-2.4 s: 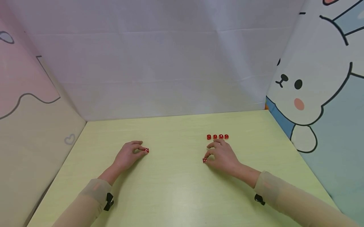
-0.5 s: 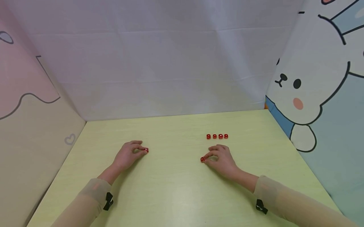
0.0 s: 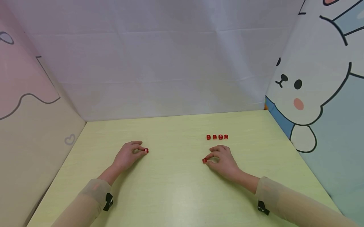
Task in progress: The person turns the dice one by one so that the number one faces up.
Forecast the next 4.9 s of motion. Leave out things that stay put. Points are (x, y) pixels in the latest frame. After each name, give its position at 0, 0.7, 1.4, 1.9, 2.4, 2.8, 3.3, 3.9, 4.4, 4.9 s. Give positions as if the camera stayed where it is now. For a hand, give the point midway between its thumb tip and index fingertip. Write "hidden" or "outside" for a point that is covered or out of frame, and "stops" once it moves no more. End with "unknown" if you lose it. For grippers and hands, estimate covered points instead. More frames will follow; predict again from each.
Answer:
small red die: (205, 161) (205, 161) (207, 158) (218, 155) (229, 149) (234, 141) (235, 136) stops
right hand: (206, 162) (205, 162) (206, 160) (218, 157) (229, 151) (235, 143) (236, 137) stops

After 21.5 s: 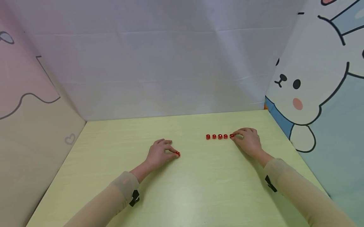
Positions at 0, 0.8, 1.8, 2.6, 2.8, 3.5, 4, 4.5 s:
small red die: (178, 154) (174, 153) (172, 155) (172, 154) (172, 154) (174, 151) (183, 142) (194, 138)
left hand: (176, 156) (172, 155) (170, 157) (169, 155) (170, 155) (171, 152) (181, 143) (191, 139)

